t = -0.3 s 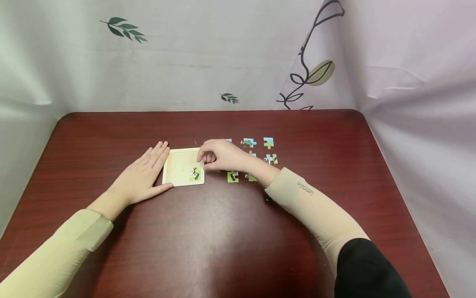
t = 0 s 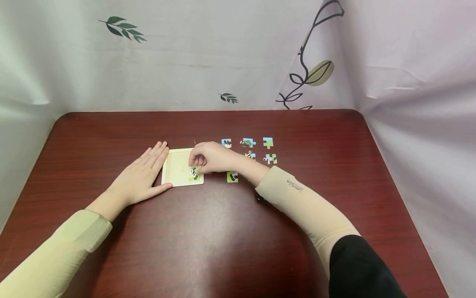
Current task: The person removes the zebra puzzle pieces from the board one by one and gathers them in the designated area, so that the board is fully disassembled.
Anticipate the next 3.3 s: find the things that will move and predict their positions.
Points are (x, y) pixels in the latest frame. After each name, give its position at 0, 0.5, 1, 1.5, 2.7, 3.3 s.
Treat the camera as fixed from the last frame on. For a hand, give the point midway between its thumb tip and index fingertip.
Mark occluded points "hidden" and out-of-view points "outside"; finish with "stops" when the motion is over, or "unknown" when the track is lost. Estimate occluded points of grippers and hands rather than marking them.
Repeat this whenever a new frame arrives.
green zebra puzzle corner piece: (195, 175) (195, 174) (195, 174) (194, 175) (260, 166) (276, 175)
right hand: (188, 171) (187, 175) (187, 176) (186, 173) (256, 161) (271, 171)

